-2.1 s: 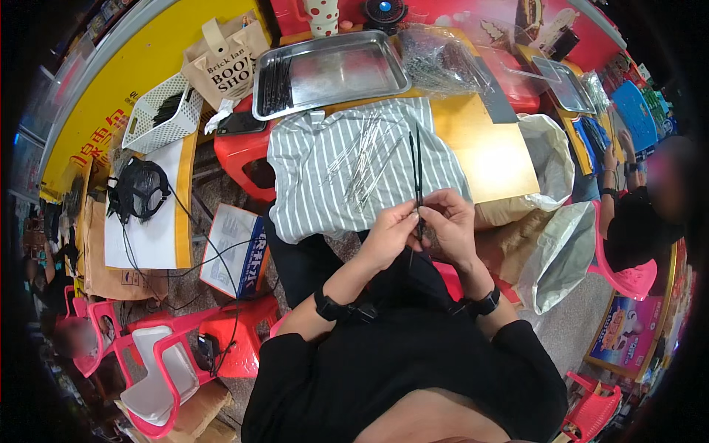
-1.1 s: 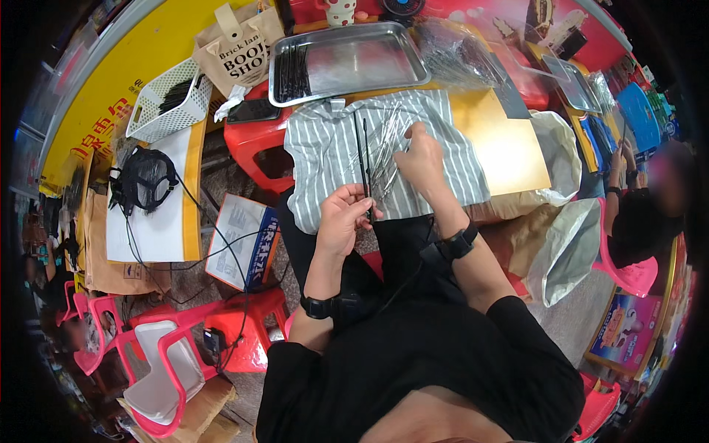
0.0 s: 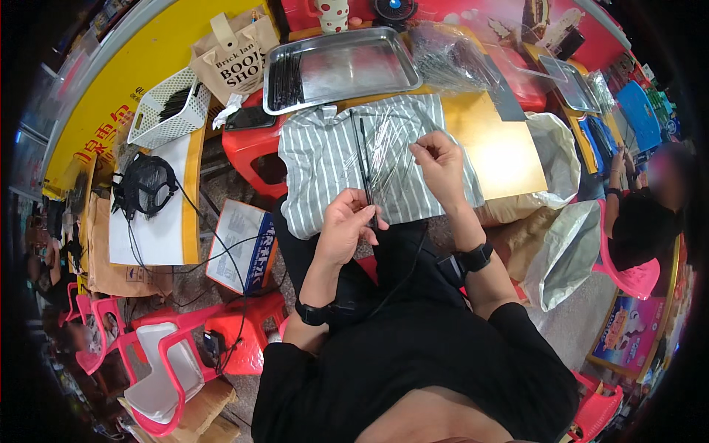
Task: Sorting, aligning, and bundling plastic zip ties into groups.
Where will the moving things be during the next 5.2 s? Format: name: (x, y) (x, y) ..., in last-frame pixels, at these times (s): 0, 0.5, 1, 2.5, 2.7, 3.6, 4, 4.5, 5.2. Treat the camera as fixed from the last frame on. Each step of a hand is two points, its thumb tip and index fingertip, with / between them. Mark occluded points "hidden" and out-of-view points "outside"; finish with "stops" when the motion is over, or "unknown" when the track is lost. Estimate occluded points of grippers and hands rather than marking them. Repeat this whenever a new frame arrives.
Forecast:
black plastic zip tie pair: (367, 175) (368, 174) (384, 183) (392, 197) (394, 198) (393, 195) (394, 193) (339, 134) hidden
left hand: (371, 206)/(372, 201) (379, 211)/(374, 203) (389, 217)/(386, 207) (373, 233)/(373, 223) (376, 234)/(378, 223) (385, 216)/(384, 210) (386, 215)/(384, 204) (336, 167)/(335, 142) (320, 108)/(321, 94)
right hand: (413, 147)/(416, 151) (423, 157)/(427, 156) (429, 169)/(421, 164) (444, 156)/(433, 171) (441, 160)/(431, 174) (423, 176)/(416, 176) (400, 199)/(406, 183) (419, 191)/(424, 168) (424, 163)/(426, 154)

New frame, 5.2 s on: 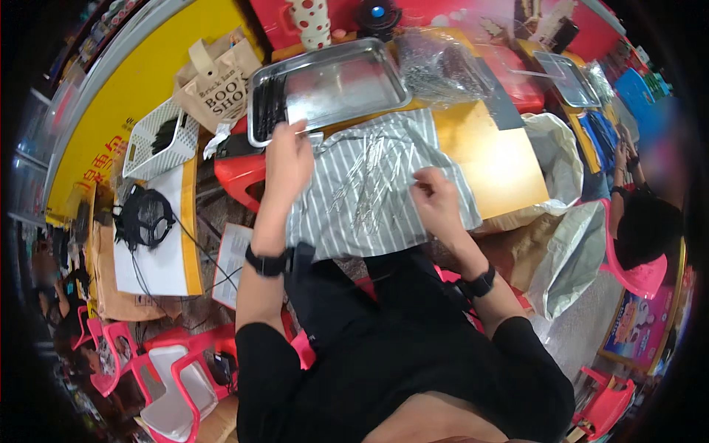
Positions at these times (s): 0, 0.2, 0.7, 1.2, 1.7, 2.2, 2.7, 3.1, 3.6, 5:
small bunch of thin metal wires: hidden hidden hidden hidden hidden hidden hidden (450, 92) (480, 154) (398, 191)
left hand: (303, 140)/(303, 124) (324, 195)/(325, 174) (330, 210)/(320, 188) (364, 214)/(358, 191) (380, 213)/(376, 195) (372, 218)/(369, 201) (372, 221)/(370, 204) (373, 223)/(371, 206) (397, 223)/(398, 211) (340, 247)/(346, 241)
right hand: (416, 187)/(416, 178) (430, 179)/(428, 164) (464, 171)/(464, 160) (482, 91)/(485, 106) (474, 92)/(479, 105) (475, 97)/(479, 107) (465, 86)/(459, 107) (471, 97)/(474, 111) (478, 179)/(478, 200) (403, 210)/(394, 202)

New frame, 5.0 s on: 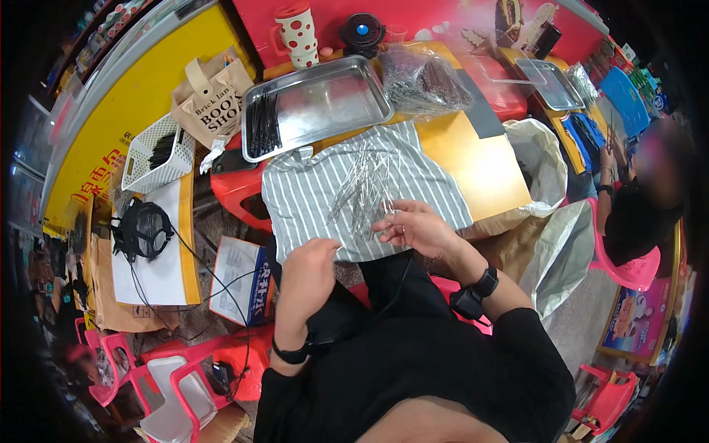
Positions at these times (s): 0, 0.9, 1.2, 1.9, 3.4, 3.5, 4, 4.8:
left hand: (331, 252)/(336, 246) (350, 205)/(347, 197) (326, 201)/(324, 187) (320, 175)/(313, 156) (299, 226)/(293, 216) stops
right hand: (389, 217)/(382, 210) (381, 201)/(382, 192) (421, 191)/(419, 176) (400, 156)/(397, 136) (507, 182)/(506, 174) (501, 182)/(503, 169) (496, 186)/(498, 172) (490, 177)/(491, 178)

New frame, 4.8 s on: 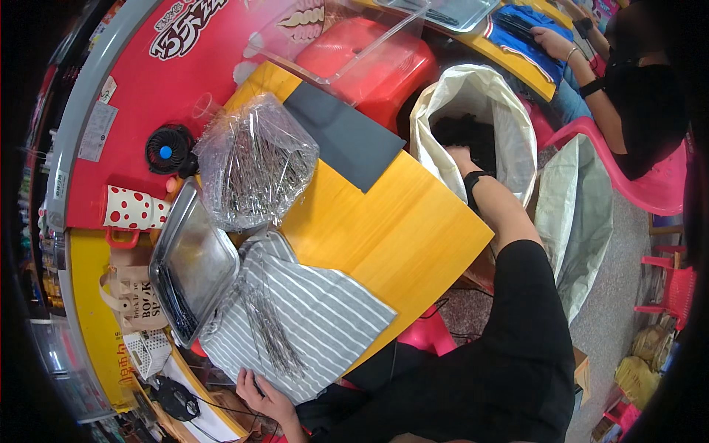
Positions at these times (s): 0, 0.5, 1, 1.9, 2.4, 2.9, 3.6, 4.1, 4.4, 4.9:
bundle of black zip ties: hidden hidden (471, 149) (473, 87) (312, 148) (341, 241) (345, 259) (355, 245) (348, 249) (346, 246)
left hand: (258, 380)/(250, 374) (260, 378)/(251, 372) (261, 378)/(251, 371) (263, 376)/(253, 370) (265, 373)/(254, 368) (310, 390)/(300, 383) (360, 273)/(359, 264) (370, 268)/(366, 257) (378, 276)/(376, 265) (362, 326)/(361, 305)
right hand: (442, 155)/(444, 151) (442, 157)/(446, 157) (474, 151)/(477, 134) (474, 96)/(462, 71) (329, 166)/(311, 107) (350, 246)/(346, 200) (357, 251)/(361, 206) (396, 217)/(407, 200) (381, 220)/(381, 204) (408, 261)/(402, 235)

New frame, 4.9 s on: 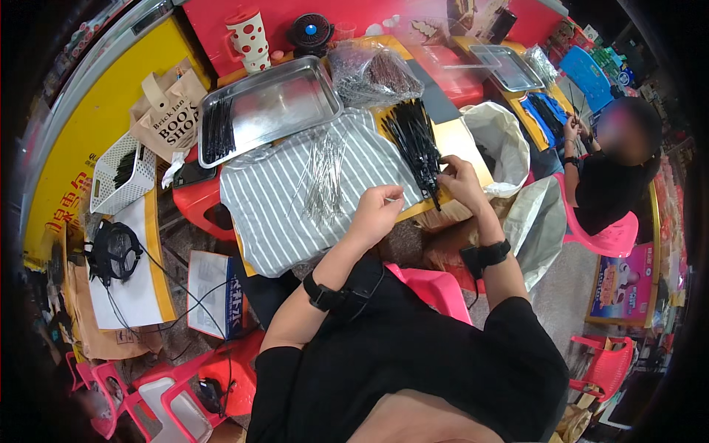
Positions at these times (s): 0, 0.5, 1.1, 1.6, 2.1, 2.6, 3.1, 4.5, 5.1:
black plastic zip tie pair: hidden (435, 209) (289, 213) (301, 204) (307, 199) (304, 198) (310, 205) (330, 225) (330, 224)
left hand: (399, 203)/(400, 191) (415, 221)/(424, 224) (309, 239)/(310, 236) (318, 240)/(317, 229) (322, 240)/(320, 226) (322, 241)/(319, 227) (324, 241)/(318, 231) (331, 251)/(327, 236) (317, 255)/(317, 244)
right hand: (439, 178)/(439, 163) (443, 226)/(442, 210) (340, 178)/(343, 166) (347, 179)/(349, 167) (344, 175)/(350, 165) (346, 173)/(347, 158) (352, 176)/(352, 179) (338, 206)/(335, 203) (359, 174)/(355, 181)

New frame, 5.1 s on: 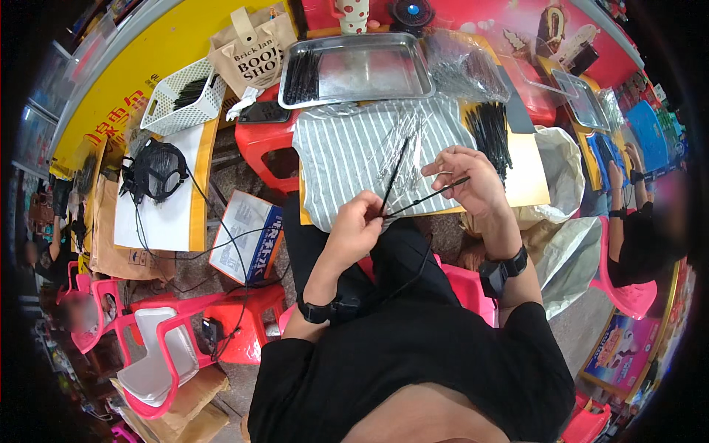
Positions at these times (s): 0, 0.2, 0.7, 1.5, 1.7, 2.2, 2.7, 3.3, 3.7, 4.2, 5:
black plastic zip tie pair: (403, 193) (415, 196) (404, 191) (400, 186) (401, 187) (403, 188) (400, 182) (334, 106) (341, 102) (312, 73) hidden
left hand: (379, 220)/(382, 209) (403, 224)/(404, 213) (400, 219)/(411, 208) (396, 214)/(402, 206) (397, 214)/(401, 205) (398, 213)/(402, 204) (396, 208)/(400, 199) (339, 127)/(342, 116) (344, 125)/(347, 113) (316, 107)/(317, 104) (368, 175)/(369, 153)
right hand: (446, 153)/(440, 159) (433, 156)/(429, 162) (442, 165)/(441, 168) (429, 168)/(429, 145) (408, 191)/(410, 182) (408, 184)/(411, 180) (404, 181)/(406, 170) (452, 194)/(448, 186) (444, 192)/(440, 188) (444, 193)/(440, 189) (507, 156)/(513, 154)

